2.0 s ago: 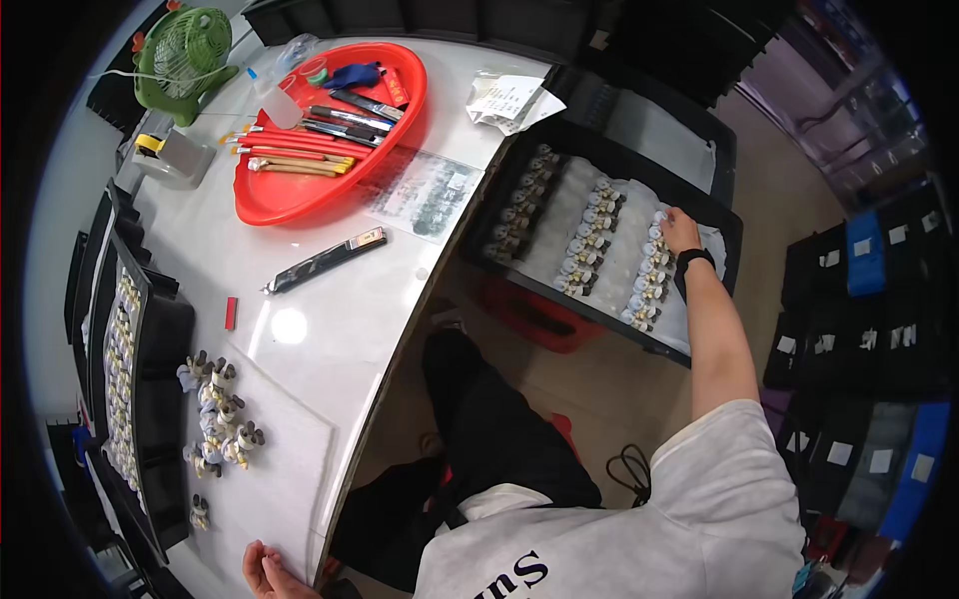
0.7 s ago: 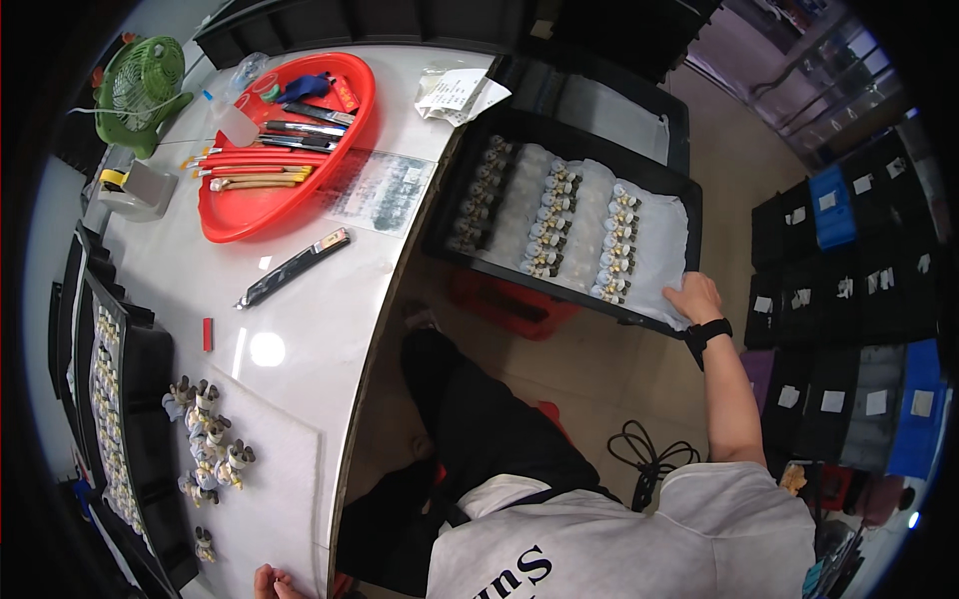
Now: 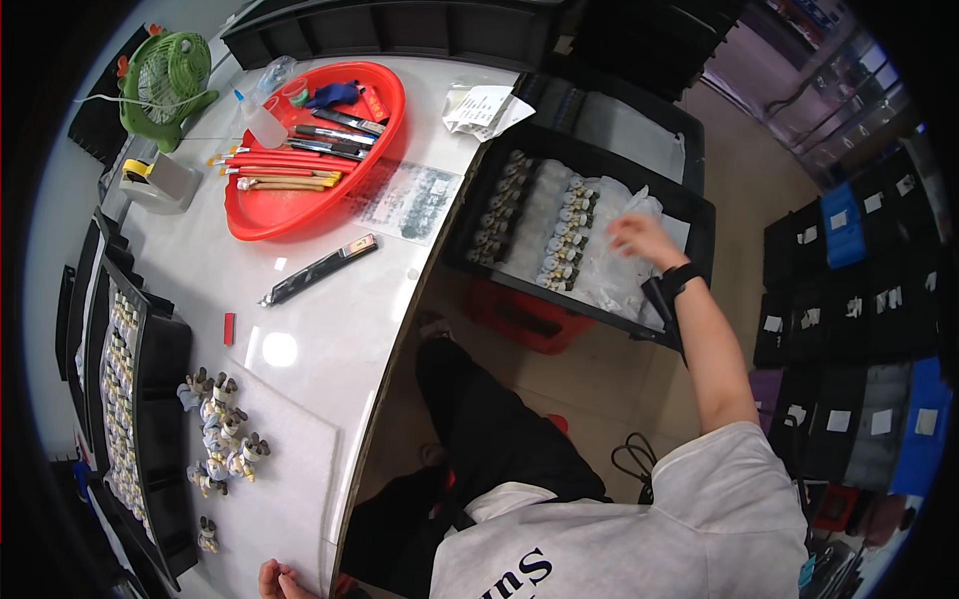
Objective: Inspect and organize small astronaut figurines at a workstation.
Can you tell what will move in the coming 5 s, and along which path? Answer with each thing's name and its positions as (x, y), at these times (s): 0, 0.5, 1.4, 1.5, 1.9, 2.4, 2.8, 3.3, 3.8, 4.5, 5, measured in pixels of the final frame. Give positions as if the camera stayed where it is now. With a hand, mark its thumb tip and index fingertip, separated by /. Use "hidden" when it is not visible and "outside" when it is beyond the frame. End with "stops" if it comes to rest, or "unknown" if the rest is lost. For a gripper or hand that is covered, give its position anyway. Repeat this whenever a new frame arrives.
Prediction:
white foam liner sheet: (617, 252) (614, 257) (627, 243) (619, 226) (634, 274) stops
small blue-haired figurine: (207, 535) (207, 535) (207, 535) (207, 535) (214, 532) (255, 557) (262, 543) (263, 542) (263, 540) (268, 545) (433, 358)
left hand: (279, 577)/(269, 565) (277, 576)/(267, 565) (291, 556)/(282, 550) (305, 583)/(292, 577) (214, 544)/(198, 525) (260, 587)/(231, 558) (245, 563)/(238, 541) (250, 563)/(246, 548) (251, 564)/(238, 540) (277, 560)/(249, 544) (277, 571)/(253, 556)
right hand: (617, 235)/(614, 233) (606, 205)/(621, 196) (598, 282)/(604, 287) (581, 264)/(588, 263) (333, 471)/(320, 466) (255, 550)/(240, 531) (286, 557)/(272, 538) (272, 543)/(272, 535) (287, 549)/(266, 529) (280, 549)/(269, 537) (445, 393)/(427, 327)

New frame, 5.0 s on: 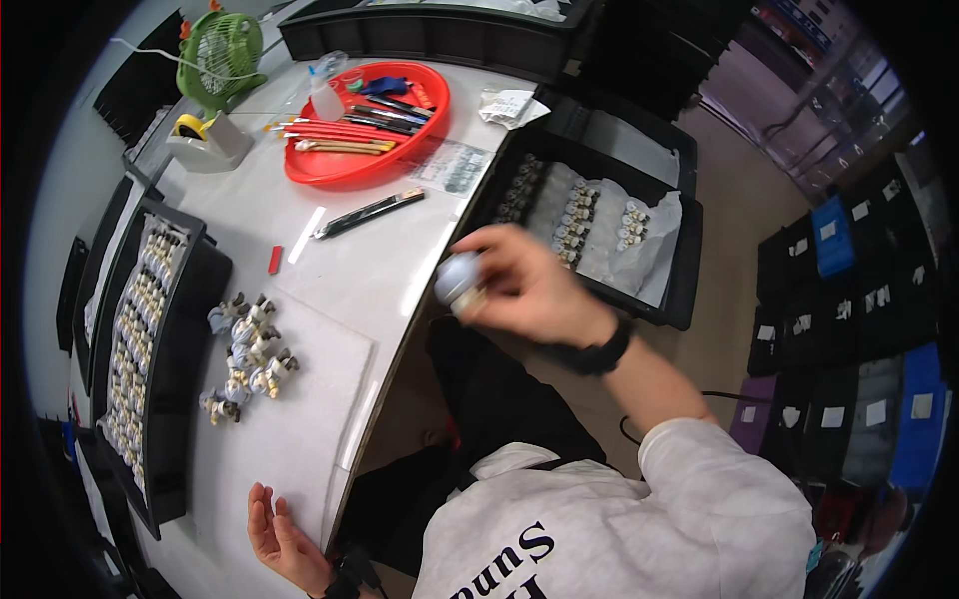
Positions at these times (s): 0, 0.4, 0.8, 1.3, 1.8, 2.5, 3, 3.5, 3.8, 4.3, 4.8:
small blue-haired figurine: (463, 285) (652, 295) (639, 296) hidden hidden hidden hidden hidden hidden hidden hidden
small blue-haired figurine: (219, 406) (219, 406) (219, 406) (219, 406) (230, 423) (266, 481) (271, 475) stops
left hand: (274, 521)/(251, 501) (274, 521)/(259, 503) (270, 521)/(254, 502) (283, 496)/(265, 466) (237, 446)/(228, 415) (251, 501)/(238, 475) (256, 494)/(248, 480) (260, 495)/(247, 471) (262, 495)/(247, 472) (278, 494)/(244, 474) (280, 495)/(243, 473)
right hand: (472, 313)/(462, 254) (663, 305)/(655, 283) (650, 299)/(642, 293) (568, 254)/(560, 242) (372, 459)/(355, 455) (283, 478)/(268, 470) (287, 474)/(269, 457) (306, 483)/(270, 448) (304, 482)/(271, 449) (298, 478)/(270, 451) (297, 474)/(273, 449)

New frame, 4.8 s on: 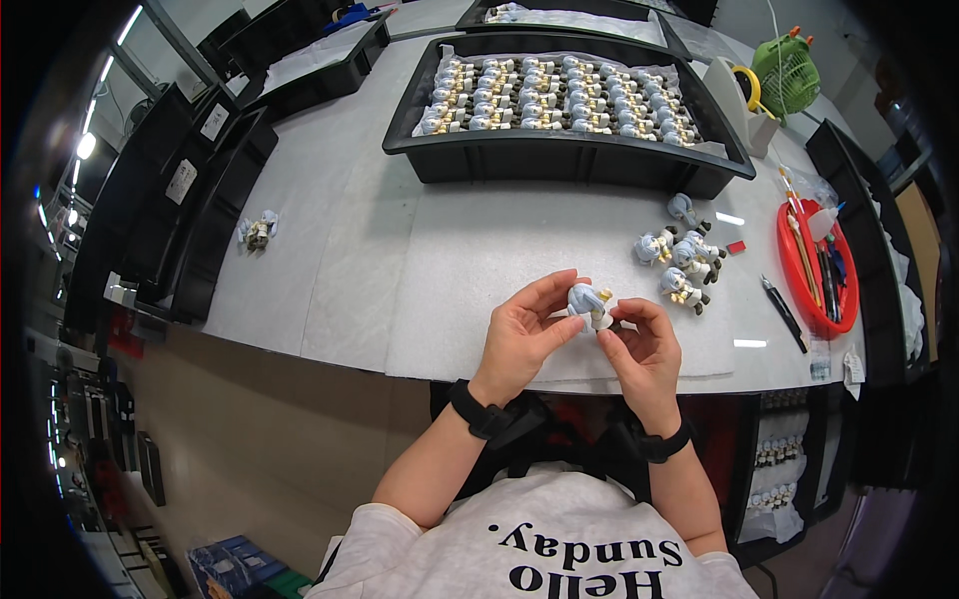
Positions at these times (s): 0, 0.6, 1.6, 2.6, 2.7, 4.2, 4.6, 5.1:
small blue-haired figurine: (592, 307) (584, 310) (725, 383) (729, 535) (730, 530) hidden hidden hidden
small blue-haired figurine: (683, 289) (683, 289) (683, 289) (683, 289) (683, 289) (584, 292) (574, 304) (579, 304)
left hand: (579, 325)/(576, 273) (570, 321)/(575, 274) (651, 339)/(662, 320) (631, 342)/(640, 325) (631, 341)/(640, 325) (553, 278)/(568, 263) (541, 284)/(552, 270) (551, 293)/(561, 277)
right hand: (603, 336)/(619, 305) (608, 336)/(624, 300) (720, 417)/(756, 373) (733, 538)/(738, 524) (733, 538)/(737, 524) (592, 333)/(611, 314) (593, 334)/(599, 324) (598, 335)/(606, 324)

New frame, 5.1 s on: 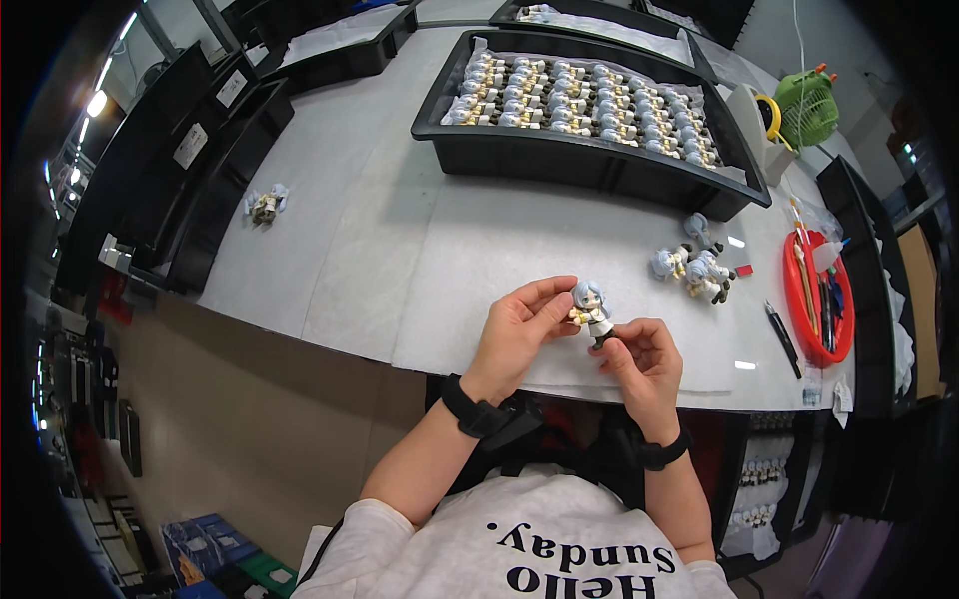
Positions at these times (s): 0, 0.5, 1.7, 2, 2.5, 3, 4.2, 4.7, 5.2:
white foam liner sheet: (752, 532) (752, 532) (752, 532) (752, 532) (752, 532) (752, 532) (740, 537) (743, 491) (755, 501)
small blue-haired figurine: (592, 311) (624, 327) (627, 338) (624, 341) (625, 384) (753, 539) (723, 547) stops
left hand: (569, 298)/(578, 282) (604, 318)/(612, 295) (605, 318)/(622, 304) (614, 324)/(620, 308) (632, 402)/(658, 367) (614, 326)/(623, 312) (602, 326)/(610, 319) (604, 332)/(614, 326) (674, 379)/(692, 349)
right hand: (609, 344)/(618, 334) (638, 369)/(661, 357) (647, 377)/(671, 358) (636, 383)/(661, 368) (664, 410)/(680, 383) (749, 547)/(757, 543) (754, 538)/(747, 549) (738, 496)/(760, 485) (742, 499)/(755, 479)

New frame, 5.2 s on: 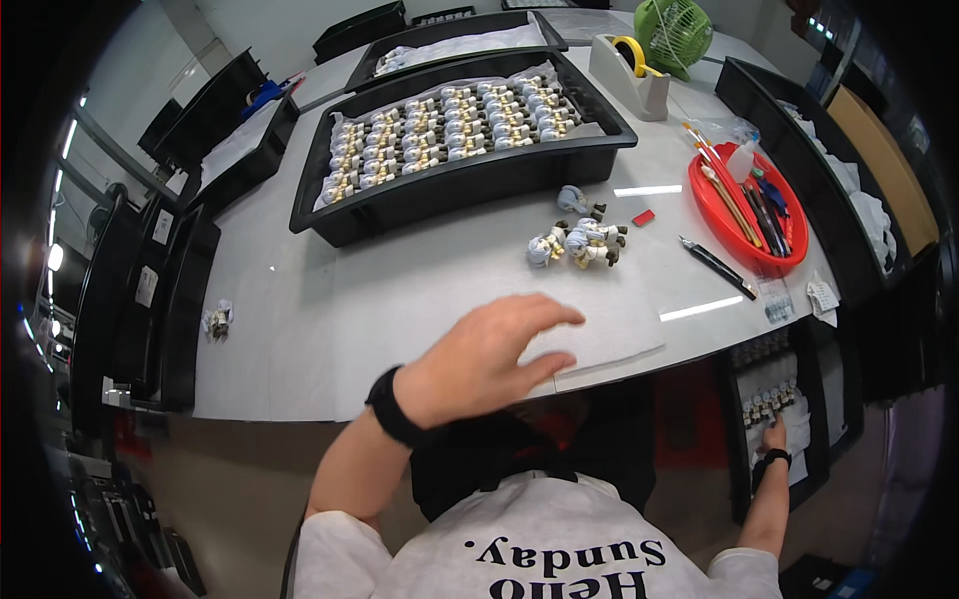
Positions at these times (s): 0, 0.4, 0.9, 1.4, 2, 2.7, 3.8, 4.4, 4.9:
small blue-haired figurine: (545, 247) (542, 235) (527, 349) (504, 353) (514, 346) (521, 353) (796, 459) (765, 483) hidden
left hand: (565, 358)/(576, 322) (538, 252)/(537, 221) (507, 348)/(526, 317) (480, 343)/(493, 319) (480, 330)/(501, 314) (506, 360)/(506, 318) (515, 331)/(522, 323) (538, 356)/(547, 340) (570, 254)/(574, 220)
right hand: (767, 434)/(774, 409) (802, 400)/(808, 388) (604, 346)/(582, 323) (526, 381)/(526, 356) (531, 384)/(547, 347) (535, 386)/(548, 349) (792, 467)/(800, 464) (770, 486)/(775, 482) (793, 401)/(800, 388)

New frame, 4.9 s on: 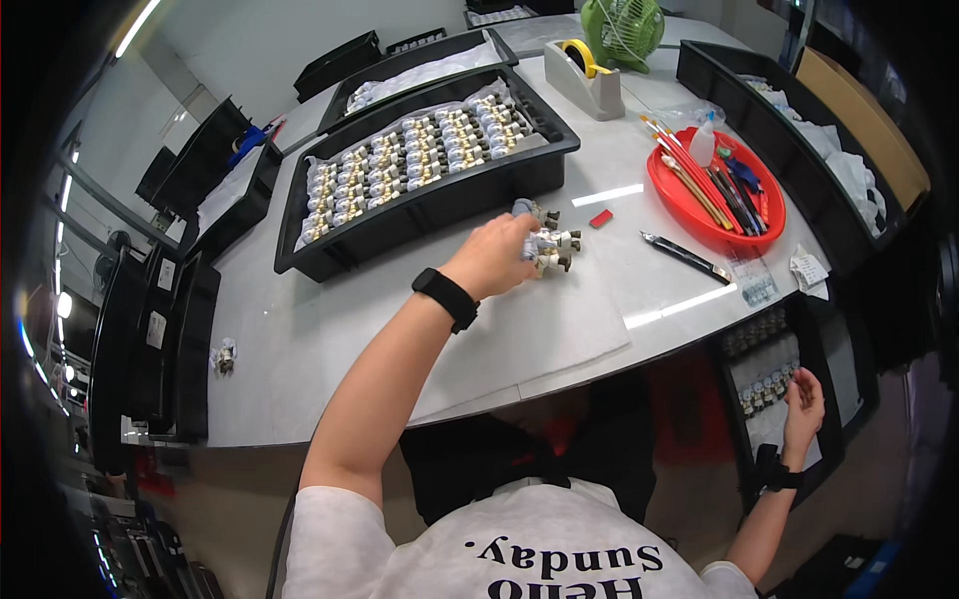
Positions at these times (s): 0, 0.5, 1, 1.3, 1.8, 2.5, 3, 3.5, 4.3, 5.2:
small blue-haired figurine: (542, 252) (508, 337) (476, 373) (477, 372) (486, 368) (485, 367) (482, 369) (489, 374) (829, 430) hidden
left hand: (532, 266)/(534, 233) (501, 328)/(510, 310) (450, 359)/(467, 343) (448, 357)/(466, 341) (466, 369)/(472, 339) (462, 370)/(471, 338) (469, 379)/(468, 337) (476, 386)/(476, 339) (485, 342)/(489, 326) (494, 351)/(499, 341)
right hand: (794, 385)/(801, 371) (584, 366)/(579, 337) (504, 388)/(497, 373) (506, 387)/(499, 373) (508, 399)/(518, 370) (514, 390)/(523, 358) (514, 398)/(518, 376) (518, 393)/(523, 369) (825, 436)/(839, 422) (811, 448)/(818, 432)

